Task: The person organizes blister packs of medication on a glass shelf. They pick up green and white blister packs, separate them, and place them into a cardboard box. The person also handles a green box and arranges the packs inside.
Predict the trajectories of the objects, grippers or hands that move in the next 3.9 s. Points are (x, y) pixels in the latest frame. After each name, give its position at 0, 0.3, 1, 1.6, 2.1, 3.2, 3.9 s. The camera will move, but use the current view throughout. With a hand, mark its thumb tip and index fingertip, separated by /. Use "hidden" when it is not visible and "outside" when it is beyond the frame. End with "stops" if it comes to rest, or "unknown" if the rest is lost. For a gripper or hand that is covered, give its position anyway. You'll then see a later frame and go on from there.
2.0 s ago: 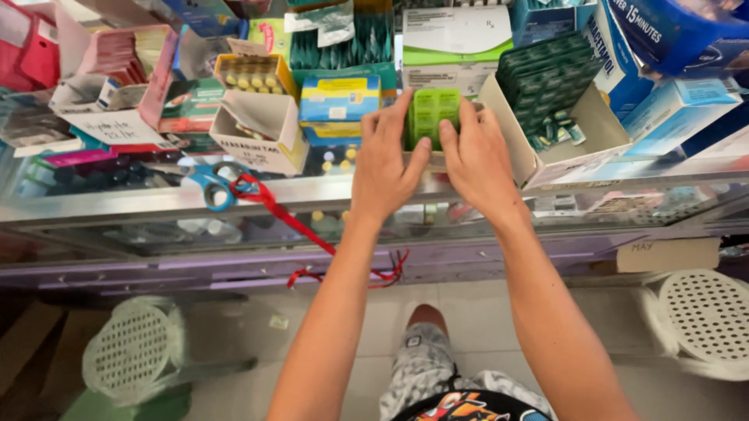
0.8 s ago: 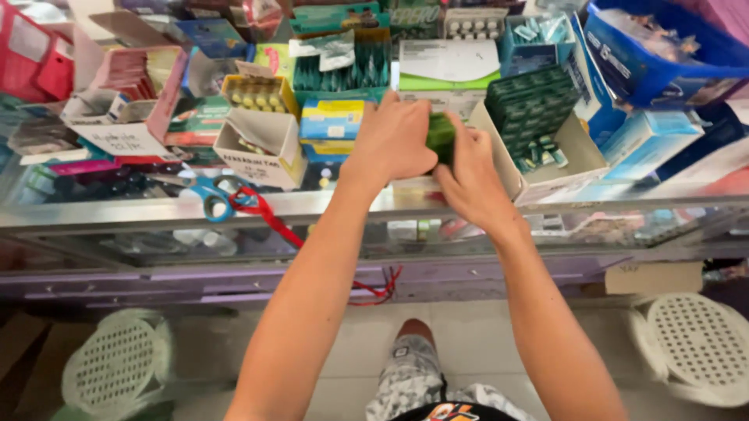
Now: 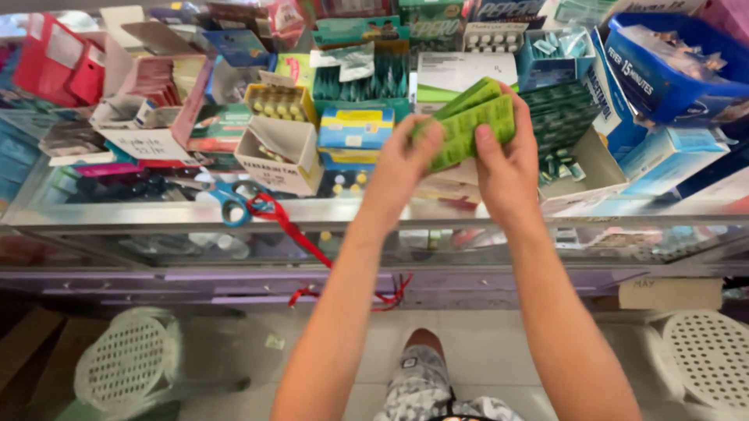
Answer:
stack of green blister packs: (466, 126) (453, 122) (415, 107) (409, 105) (409, 106) stops
left hand: (435, 129)/(440, 128) (443, 101)/(464, 132) (429, 121)/(418, 106) (424, 116)/(420, 98) (428, 120)/(418, 105) stops
right hand: (480, 128)/(496, 85) (464, 127)/(478, 76) (433, 140)/(450, 111) (451, 128)/(469, 108) (451, 130)/(469, 104) (447, 129)/(467, 100) (443, 128)/(471, 105)

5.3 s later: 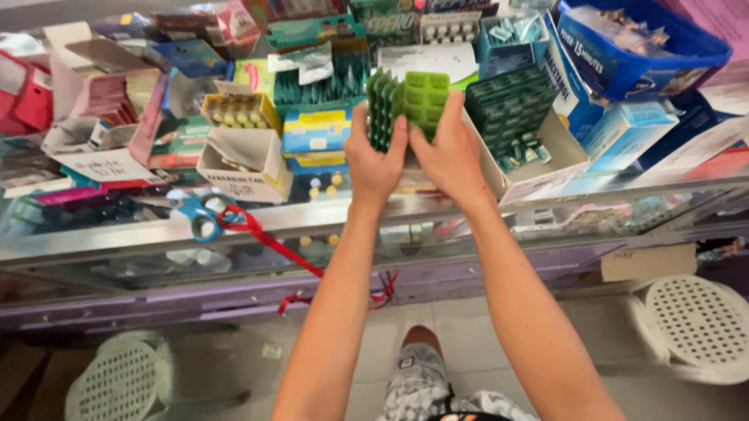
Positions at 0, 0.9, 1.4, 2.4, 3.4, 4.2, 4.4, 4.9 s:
stack of green blister packs: (385, 108) (319, 97) (360, 115) (366, 115) (382, 109) (371, 128) (388, 133) (355, 132)
green blister pack: (425, 103) (430, 102) (432, 99) (427, 114) (426, 113) (417, 119) (417, 117) (395, 118)
left hand: (404, 119)/(384, 105) (323, 100)/(328, 88) (377, 121)/(362, 109) (384, 121)/(361, 104) (405, 115)/(384, 104) (391, 135)/(374, 125) (404, 135)/(389, 122) (374, 142)/(363, 123)
right hand: (411, 125)/(441, 98) (412, 118)/(446, 98) (421, 115)/(448, 91) (425, 108)/(449, 97) (429, 103)/(444, 100) (429, 107)/(450, 97) (415, 112)/(435, 104) (391, 131)/(414, 114)

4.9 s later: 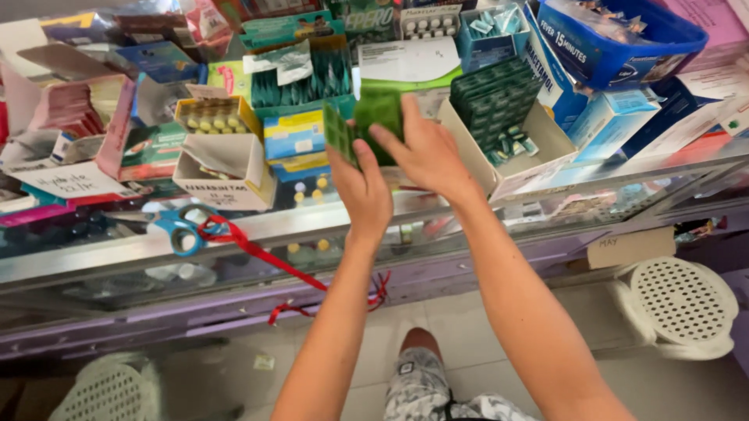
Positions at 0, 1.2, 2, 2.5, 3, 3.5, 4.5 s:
stack of green blister packs: (339, 132) (344, 141) (341, 153) (401, 155) stops
green blister pack: (380, 117) (404, 128) hidden hidden hidden hidden hidden
left hand: (360, 142)/(348, 123) (360, 144)/(359, 137) (348, 163)/(334, 136) (406, 163)/(366, 126) (408, 166)/(391, 136) (384, 149)/(382, 135) (385, 150)/(380, 138)
right hand: (376, 130)/(399, 111) (423, 100)/(423, 108) (397, 132)/(400, 101) (423, 98)/(436, 82) (401, 155)/(417, 120) (438, 131)/(429, 121) (414, 143)/(417, 130)

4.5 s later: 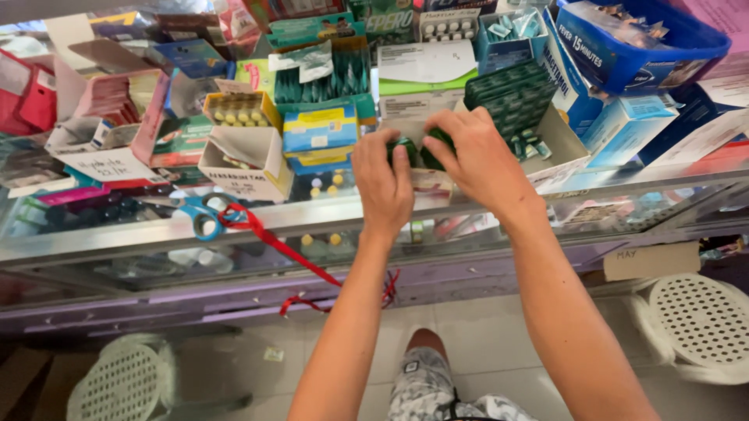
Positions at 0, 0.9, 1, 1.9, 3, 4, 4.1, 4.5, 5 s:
stack of green blister packs: (419, 151) (409, 158) (413, 158) (423, 167) (423, 168) (417, 168) stops
left hand: (400, 148)/(396, 136) (406, 153)/(382, 125) (407, 153)/(380, 125) (397, 152)/(385, 141) (396, 156)/(389, 147) (399, 177)/(397, 160) (397, 177)/(397, 160) (398, 180)/(397, 156) (410, 155)/(390, 151)
right hand: (429, 142)/(432, 128) (418, 154)/(424, 144) (422, 151)/(426, 124) (423, 207)/(466, 168) (422, 208)/(464, 168) (450, 183)/(442, 162) (452, 181)/(444, 161) (440, 180)/(442, 161) (435, 180)/(438, 153)

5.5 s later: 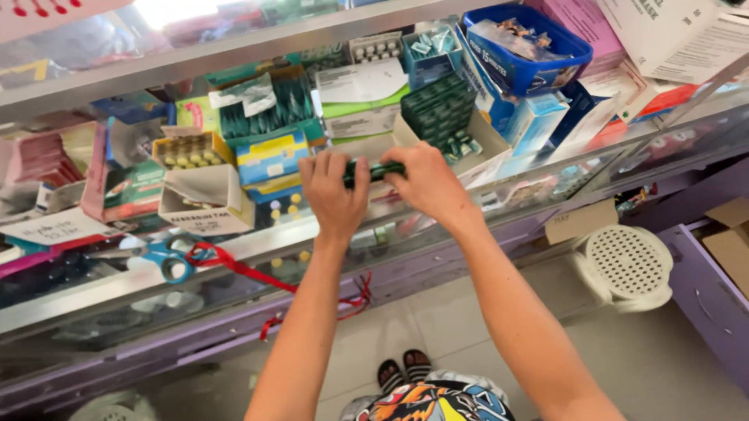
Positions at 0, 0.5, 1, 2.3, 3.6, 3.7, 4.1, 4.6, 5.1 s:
stack of green blister packs: (373, 172) (375, 172) (375, 175) (367, 179) (363, 164) (368, 167) (362, 155) stops
left hand: (363, 161)/(351, 166) (360, 163)/(352, 174) (361, 166)/(350, 174) (356, 169)/(349, 175) (367, 201)/(318, 183) (370, 214)/(334, 202) (355, 195)/(330, 177) (344, 181)/(326, 167) (348, 182)/(333, 179)
right hand: (388, 175)/(385, 162) (392, 178)/(393, 163) (390, 183)/(386, 167) (387, 187)/(377, 169) (366, 200)/(384, 201) (358, 218)/(372, 216) (380, 198)/(384, 163) (372, 202)/(377, 163) (376, 193)/(377, 166)

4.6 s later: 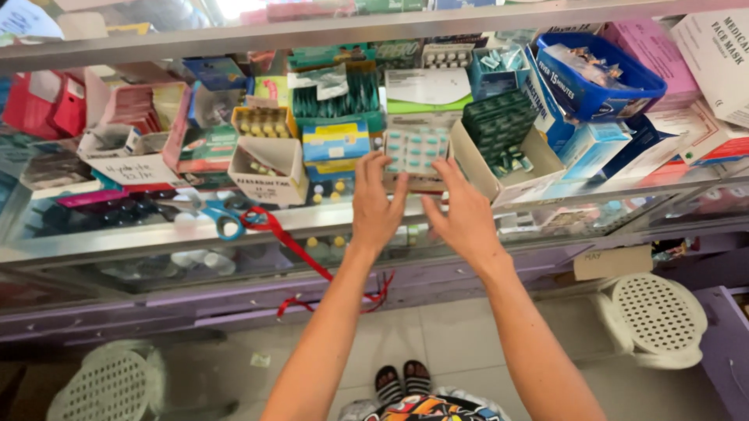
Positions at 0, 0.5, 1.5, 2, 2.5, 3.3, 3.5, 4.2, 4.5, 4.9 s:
small open cardboard box: (415, 171) (418, 167) (416, 163) (430, 167) stops
left hand: (404, 174)/(389, 158) (406, 175)/(393, 171) (412, 178)/(390, 158) (440, 180)/(413, 167) (512, 180)/(502, 186) (513, 188)/(503, 189) (514, 185)/(506, 187) (512, 184)/(503, 186) (513, 175)/(506, 178) (511, 180)/(500, 188)
right hand: (426, 198)/(437, 162) (431, 191)/(436, 165) (432, 190)/(437, 163) (563, 147)/(556, 136) (527, 159)/(536, 153) (524, 175)/(532, 166) (526, 168)/(532, 161) (532, 166)/(528, 153) (529, 168)/(520, 151) (519, 170)/(516, 157)

